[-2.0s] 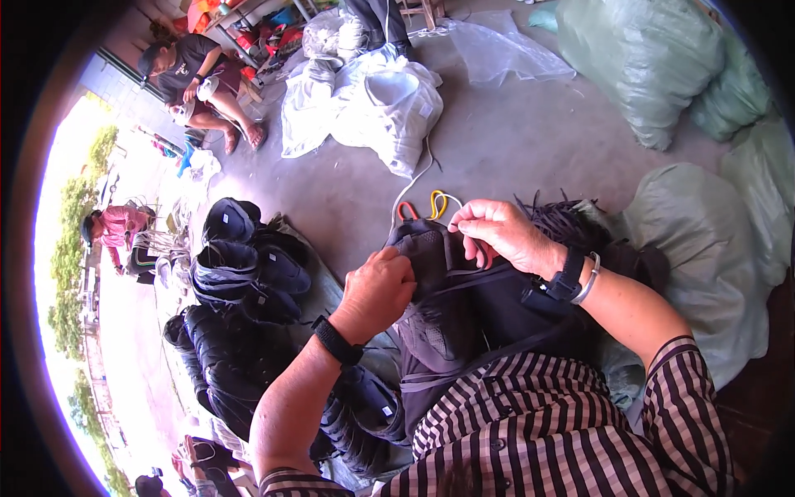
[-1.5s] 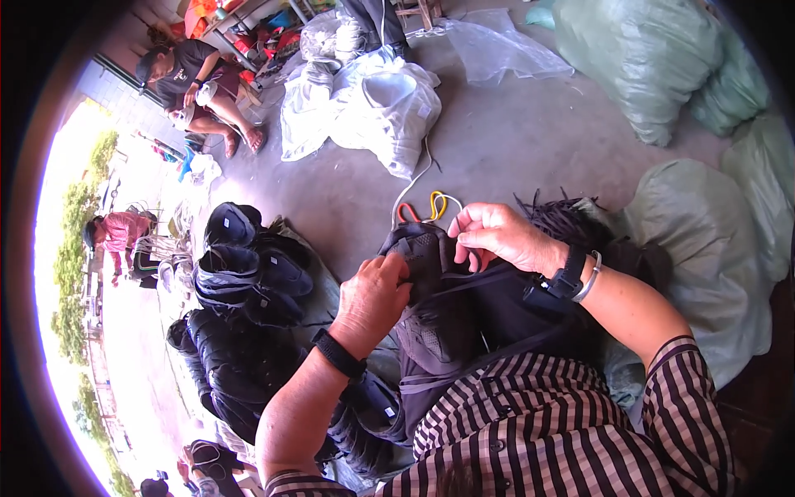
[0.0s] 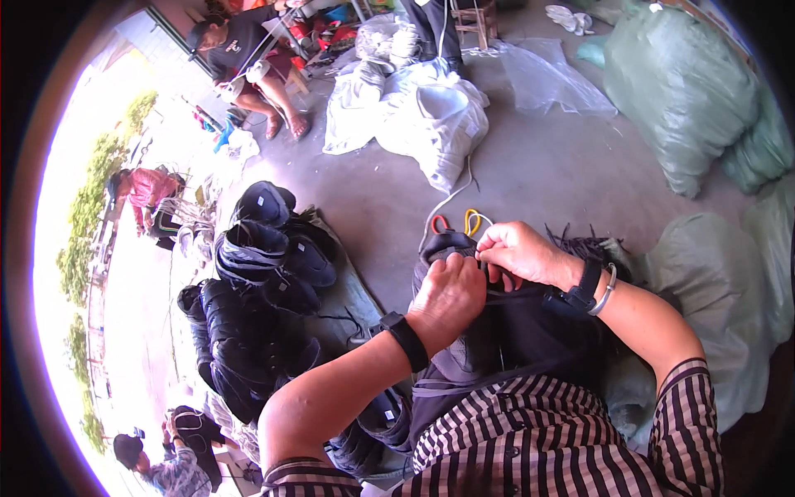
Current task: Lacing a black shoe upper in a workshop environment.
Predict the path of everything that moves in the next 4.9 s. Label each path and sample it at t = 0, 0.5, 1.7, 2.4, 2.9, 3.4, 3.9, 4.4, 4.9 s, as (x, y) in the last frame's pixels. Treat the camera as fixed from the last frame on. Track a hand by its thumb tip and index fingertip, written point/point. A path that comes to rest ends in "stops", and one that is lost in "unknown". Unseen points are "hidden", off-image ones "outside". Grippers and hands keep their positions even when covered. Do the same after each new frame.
black shoelace: (479, 266) (488, 320) (453, 289) (453, 291) (460, 288) (460, 297) (462, 303) (485, 285) (460, 293)
left hand: (468, 291)/(468, 286) (578, 397)/(598, 381) (445, 293)/(438, 292) (445, 294)/(438, 293) (448, 296)/(437, 297) (445, 294)/(431, 292) (445, 295)/(441, 290) (425, 304)/(445, 322) (253, 322)/(251, 310)
right hand: (480, 255)/(480, 260) (472, 268)/(475, 271) (472, 285)/(472, 283) (462, 283)/(462, 281) (470, 267)/(470, 266) (474, 301)/(487, 294) (470, 295)/(472, 285) (516, 263)/(516, 292) (678, 207)/(679, 225)

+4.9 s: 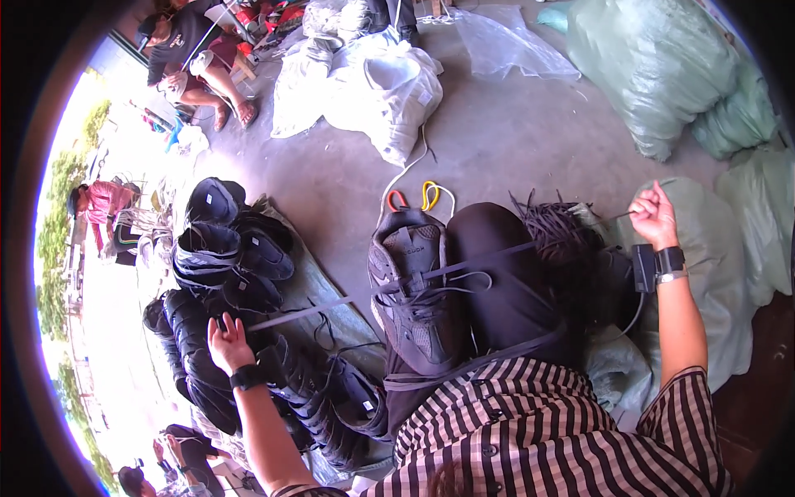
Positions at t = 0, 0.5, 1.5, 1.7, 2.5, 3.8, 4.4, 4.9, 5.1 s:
black shoelace: (422, 278) (443, 287) (430, 281) (427, 280) (426, 281) (420, 278) (439, 275) (424, 284) (424, 286)
left hand: (215, 329)/(212, 316) (422, 296)/(413, 281) (379, 294)/(375, 301) (389, 277)/(381, 284) (393, 299)/(378, 295) (266, 294)/(262, 306) (321, 321)/(303, 299) (357, 289)/(358, 274) (380, 300)/(387, 309)
right hand: (655, 175)/(656, 194) (473, 303)/(460, 282) (482, 311)/(468, 295) (472, 278)/(462, 259) (498, 274)/(496, 258) (469, 266)/(464, 259) (623, 251)/(616, 232) (460, 269)/(460, 266) (462, 275)/(470, 274)

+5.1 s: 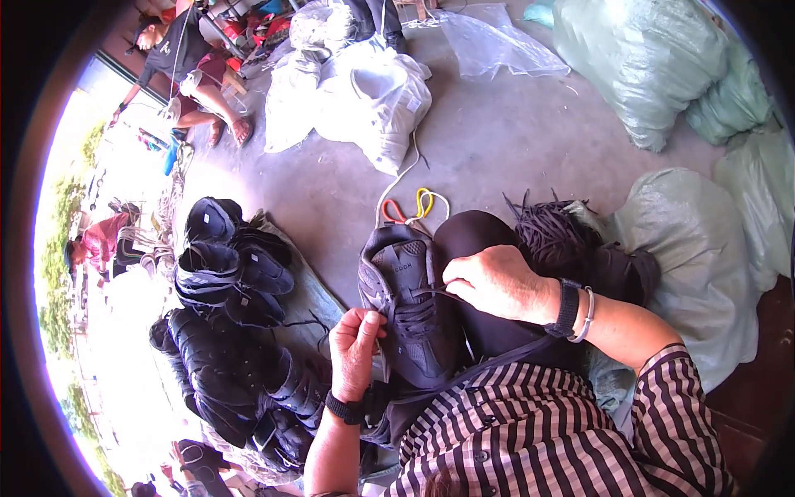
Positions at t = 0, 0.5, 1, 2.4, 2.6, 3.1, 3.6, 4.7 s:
black shoelace: (416, 298) (414, 298) (413, 296) (435, 270) (468, 264) (564, 249) (464, 263) (407, 260)
left hand: (374, 314)/(382, 322) (379, 309)/(384, 320) (386, 296)/(379, 306) (420, 297)/(420, 287) (422, 308)/(416, 289) (450, 291)/(427, 290) (368, 300)/(372, 286) (378, 306)/(374, 294)
right hand: (452, 285)/(461, 284) (449, 281)/(454, 280) (457, 285)/(455, 280) (461, 158)/(447, 188) (487, 186)/(490, 197) unknown

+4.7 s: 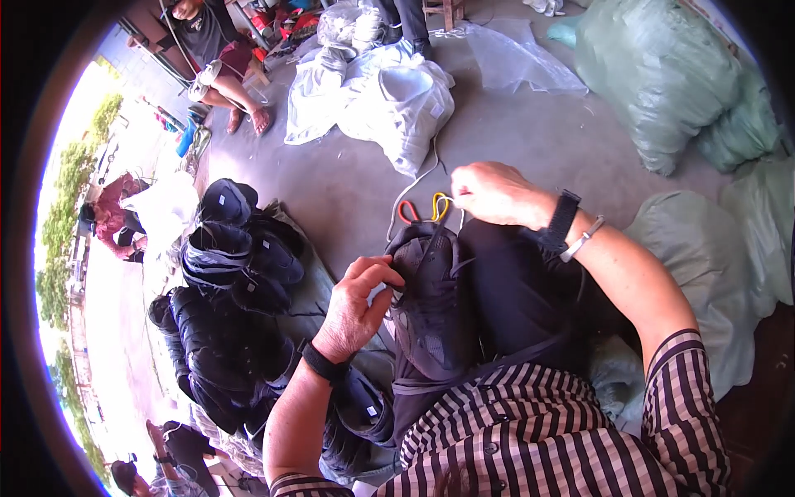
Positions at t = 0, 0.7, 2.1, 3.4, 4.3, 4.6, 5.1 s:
black shoelace: (430, 255) (441, 277) (522, 237) (442, 279) (433, 292) stops
left hand: (397, 297)/(395, 284) (407, 304)/(396, 296) (464, 263)/(466, 268) (381, 275)/(390, 282) (394, 294)/(402, 305) (398, 286)/(403, 299) (399, 284)/(408, 262)
right hand: (460, 199)/(467, 199) (572, 159)/(561, 170) unknown

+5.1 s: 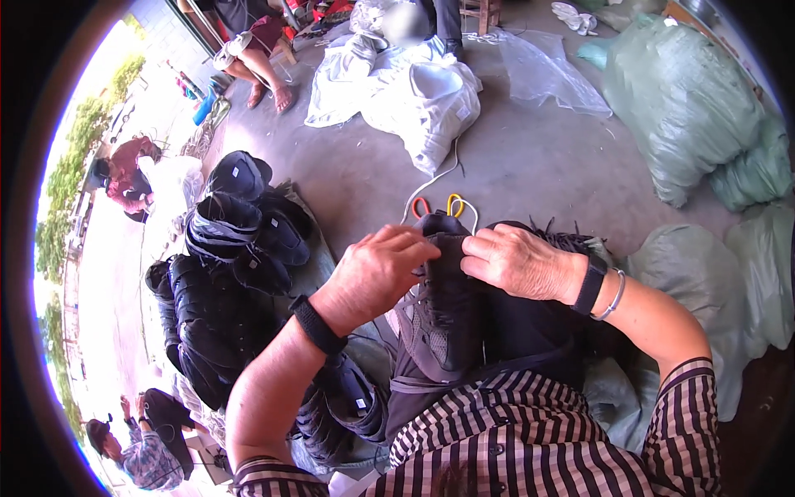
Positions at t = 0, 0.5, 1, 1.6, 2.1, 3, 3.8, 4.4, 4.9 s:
black shoe upper: (442, 301) (443, 305) (442, 304) (460, 303) (460, 303) (456, 294) (469, 292) (455, 297) (448, 293)
black shoelace: (447, 283) (451, 265) (435, 275) (500, 224) (445, 262) (440, 282) stops
left hand: (414, 277)/(427, 255) (443, 270)/(433, 271) (416, 251)/(423, 256) (486, 262)/(494, 256) (280, 242)/(299, 238) (373, 270)/(381, 274) (355, 260)/(368, 272) (402, 263)/(406, 281) (399, 278)/(400, 284)
right hand: (483, 271)/(483, 268) (469, 279)/(476, 274) (425, 276)/(419, 273) (617, 69)/(562, 129) (606, 171)/(593, 179) (482, 265)/(491, 267) (481, 263)/(480, 254) (465, 250)/(472, 250) (511, 300)/(507, 308)

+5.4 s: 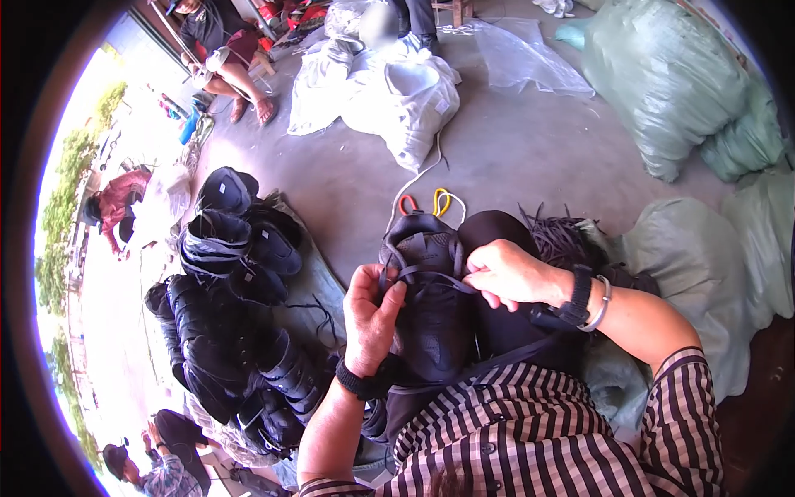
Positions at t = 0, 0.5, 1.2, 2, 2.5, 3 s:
black shoe upper: (430, 297) (421, 302) (414, 303) (414, 303) (410, 304) (424, 294)
black shoelace: (430, 278) (432, 286) (431, 283) (427, 286) (445, 274) (443, 285)
left hand: (402, 285)/(392, 277) (387, 282)/(392, 295) (394, 278)/(400, 292) (402, 269)/(394, 278) (379, 261)/(386, 287) (357, 271)/(386, 276)
right hand: (468, 280)/(481, 292) (441, 256)/(443, 249) (417, 261)/(408, 253) (418, 267)/(410, 259) (494, 189)/(496, 190) (464, 245)/(459, 236)

